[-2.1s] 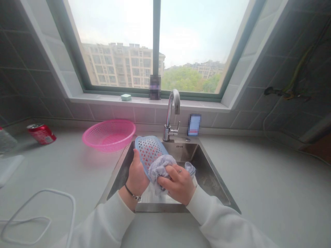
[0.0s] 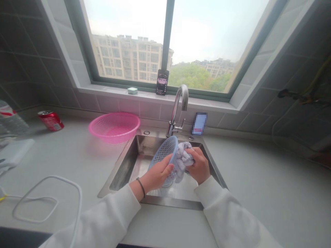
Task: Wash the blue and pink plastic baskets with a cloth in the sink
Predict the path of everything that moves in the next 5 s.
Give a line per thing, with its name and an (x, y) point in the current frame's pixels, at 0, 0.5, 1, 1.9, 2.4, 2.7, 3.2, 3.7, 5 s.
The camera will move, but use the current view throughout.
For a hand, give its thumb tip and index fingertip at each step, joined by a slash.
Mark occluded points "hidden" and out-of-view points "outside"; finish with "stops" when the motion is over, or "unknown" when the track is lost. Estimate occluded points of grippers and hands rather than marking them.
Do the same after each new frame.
blue perforated plastic basket: (164, 158) (169, 160) (171, 161) (168, 155) (168, 158) (168, 162) (171, 163) (169, 165) (164, 171)
white cloth: (183, 159) (184, 158) (185, 160) (177, 165) (180, 163) (181, 159) (188, 156) (185, 158) (177, 165)
left hand: (174, 164)/(178, 159) (168, 163)/(172, 164) (169, 163)/(172, 164) (167, 162)/(171, 162) (162, 164)/(164, 165) (164, 158)/(162, 163) (164, 154)/(159, 163) (165, 156)/(163, 163) (166, 156)/(168, 161)
right hand: (185, 159)/(183, 152) (187, 158)/(183, 151) (188, 158)/(184, 151) (176, 167)/(174, 163) (178, 165)/(176, 160) (181, 161)/(178, 156) (186, 157)/(185, 153) (185, 158)/(182, 154) (176, 168)/(175, 165)

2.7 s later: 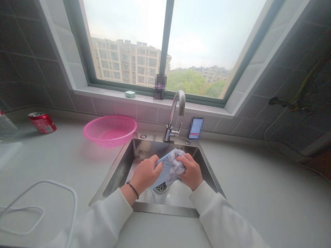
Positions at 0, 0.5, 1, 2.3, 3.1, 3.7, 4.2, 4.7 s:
blue perforated plastic basket: (164, 167) (167, 167) (165, 170) (160, 176) (161, 168) (160, 173) (163, 169) (163, 170)
white cloth: (177, 164) (184, 160) (181, 163) (173, 170) (168, 176) (175, 168) (175, 167) (179, 162)
left hand: (160, 163)/(158, 168) (160, 159)/(155, 168) (162, 160)/(159, 168) (162, 161)/(164, 166) (160, 160)/(156, 168) (162, 159)/(164, 163) (161, 160)/(158, 168) (161, 160)/(162, 167)
right hand: (177, 166)/(174, 161) (182, 162)/(181, 157) (181, 163)/(179, 159) (172, 173)/(171, 170) (168, 178)/(168, 176) (173, 171)/(173, 169) (173, 170)/(173, 168) (178, 165)/(176, 162)

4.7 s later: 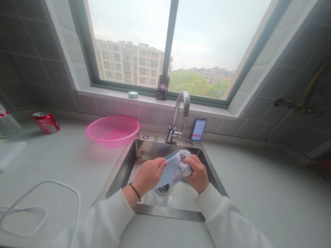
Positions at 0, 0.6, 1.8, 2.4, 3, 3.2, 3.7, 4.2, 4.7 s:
blue perforated plastic basket: (167, 172) (165, 169) (168, 171) (164, 171) (166, 171) (165, 170) (165, 168) stops
white cloth: (183, 164) (177, 170) (180, 166) (174, 176) (179, 168) (174, 175) (174, 175) (180, 166) (178, 170)
left hand: (165, 161)/(165, 169) (164, 160)/(158, 170) (165, 161)/(159, 170) (163, 163)/(158, 171) (164, 163)/(163, 170) (164, 163)/(162, 170) (165, 162)/(166, 172) (164, 164)/(163, 171) (166, 162)/(160, 171)
right hand: (181, 167)/(180, 164) (176, 174)/(175, 170) (178, 171)/(176, 167) (173, 178)/(173, 175) (178, 171)/(177, 168) (173, 178)/(172, 175) (174, 176)/(173, 174) (177, 172)/(176, 168) (176, 175)/(175, 172)

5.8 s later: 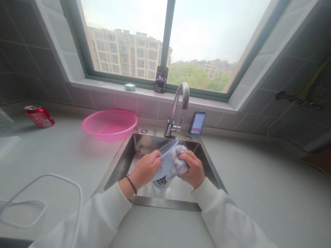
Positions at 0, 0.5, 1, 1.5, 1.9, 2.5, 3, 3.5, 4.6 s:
blue perforated plastic basket: (164, 160) (163, 164) (161, 168) (162, 162) (162, 162) (161, 164) (164, 163) (163, 160) (161, 173)
white cloth: (178, 161) (178, 163) (175, 166) (169, 171) (174, 164) (172, 169) (178, 159) (177, 162) (175, 163)
right hand: (175, 165)/(175, 162) (174, 167)/(174, 163) (172, 170)/(172, 166) (168, 175)/(166, 171) (172, 170)/(171, 165) (173, 170)/(171, 166) (178, 164)/(176, 160) (176, 165)/(174, 161) (175, 166)/(173, 163)

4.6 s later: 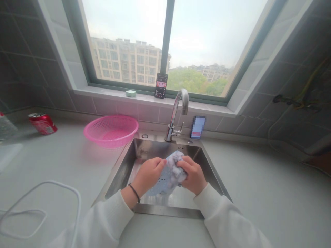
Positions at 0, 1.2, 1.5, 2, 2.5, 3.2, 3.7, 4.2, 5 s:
blue perforated plastic basket: (162, 178) (162, 170) (161, 171) (162, 166) (162, 161) (161, 166) (160, 166) (162, 167) (161, 169)
white cloth: (176, 167) (170, 177) (172, 174) (168, 181) (171, 172) (172, 172) (168, 178) (175, 169) (171, 176)
right hand: (177, 171)/(175, 168) (169, 180)/(168, 176) (171, 179)/(170, 175) (167, 185)/(167, 182) (172, 176)/(170, 172) (172, 176)/(171, 172) (169, 181)/(168, 178) (175, 173)/(173, 168) (172, 178)/(170, 175)

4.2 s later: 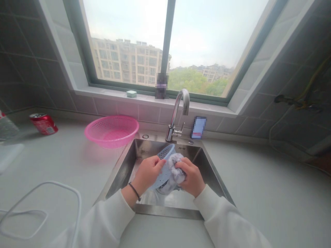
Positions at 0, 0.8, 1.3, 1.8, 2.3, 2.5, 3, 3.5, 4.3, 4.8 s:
blue perforated plastic basket: (162, 167) (161, 169) (162, 169) (162, 173) (162, 172) (163, 173) (161, 176) (162, 177) (165, 172) (165, 172)
white cloth: (176, 169) (172, 177) (176, 170) (180, 165) stops
right hand: (176, 173)/(174, 169) (172, 179)/(171, 176) (175, 174)/(173, 170) (182, 168)/(179, 162) (181, 168)/(179, 162) (181, 168)/(178, 162) (181, 169)/(177, 162) (177, 173)/(175, 168) (181, 168)/(178, 164) (179, 170)/(177, 166)

